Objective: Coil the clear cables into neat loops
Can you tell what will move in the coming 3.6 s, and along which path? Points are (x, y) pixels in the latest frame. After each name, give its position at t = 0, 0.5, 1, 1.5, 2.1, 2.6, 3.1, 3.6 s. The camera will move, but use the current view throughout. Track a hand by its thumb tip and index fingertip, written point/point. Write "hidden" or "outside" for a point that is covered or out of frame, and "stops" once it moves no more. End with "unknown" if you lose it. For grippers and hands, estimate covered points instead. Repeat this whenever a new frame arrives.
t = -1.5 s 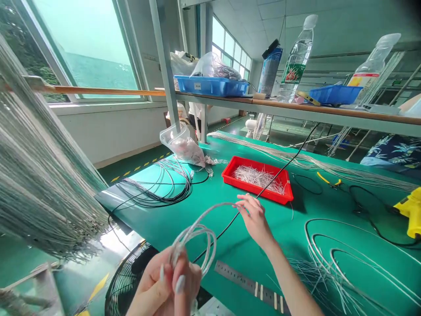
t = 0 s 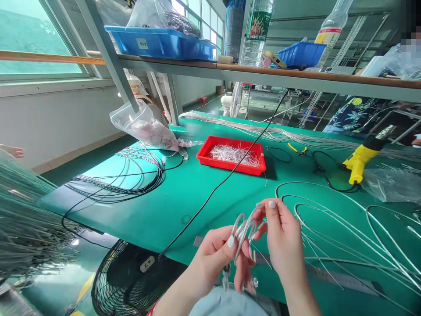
clear cable: (244, 237) (245, 260) (210, 226) (206, 213) (255, 240) (255, 251) (234, 242) (198, 218)
left hand: (235, 236)/(245, 263) (232, 280)/(242, 313) (192, 222)/(199, 238) (210, 218)/(217, 222) (255, 236)/(259, 250) (252, 246)/(262, 261) (225, 228)/(232, 237) (204, 223)/(208, 222)
right hand: (268, 202)/(257, 212) (300, 250)/(284, 264) (262, 249)/(263, 244) (264, 245)/(260, 248) (280, 227)/(271, 232) (269, 230)/(261, 230) (267, 230)/(266, 225) (273, 248)/(270, 244)

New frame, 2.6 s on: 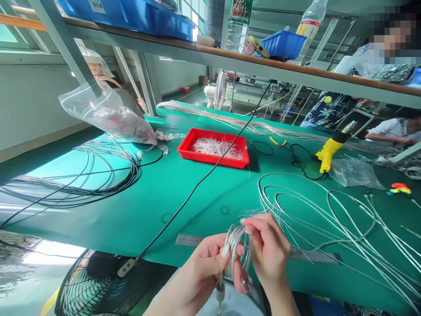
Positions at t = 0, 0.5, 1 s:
clear cable: (237, 248) (215, 242) (176, 220)
left hand: (233, 245)/(244, 258) (206, 228)/(212, 238) (182, 226)/(186, 224)
right hand: (251, 225)/(243, 226) (249, 225)/(249, 219) (255, 242)/(252, 238)

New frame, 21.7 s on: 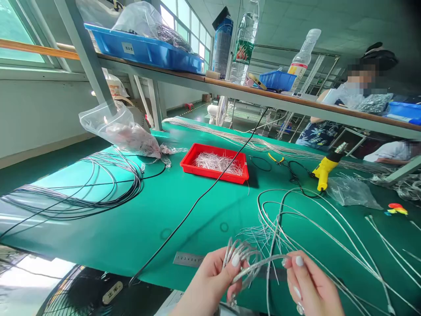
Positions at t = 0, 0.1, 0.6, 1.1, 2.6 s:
clear cable: (242, 262) (245, 268) (231, 260) (174, 223) (233, 254)
left hand: (245, 253)/(248, 276) (244, 252)/(247, 279) (214, 240)/(223, 251) (165, 215)/(169, 217) (233, 250)/(241, 270)
right hand: (293, 251)/(280, 267) (289, 248)/(277, 263) (262, 243)/(261, 245) (259, 257)/(260, 254) (253, 225)/(244, 229)

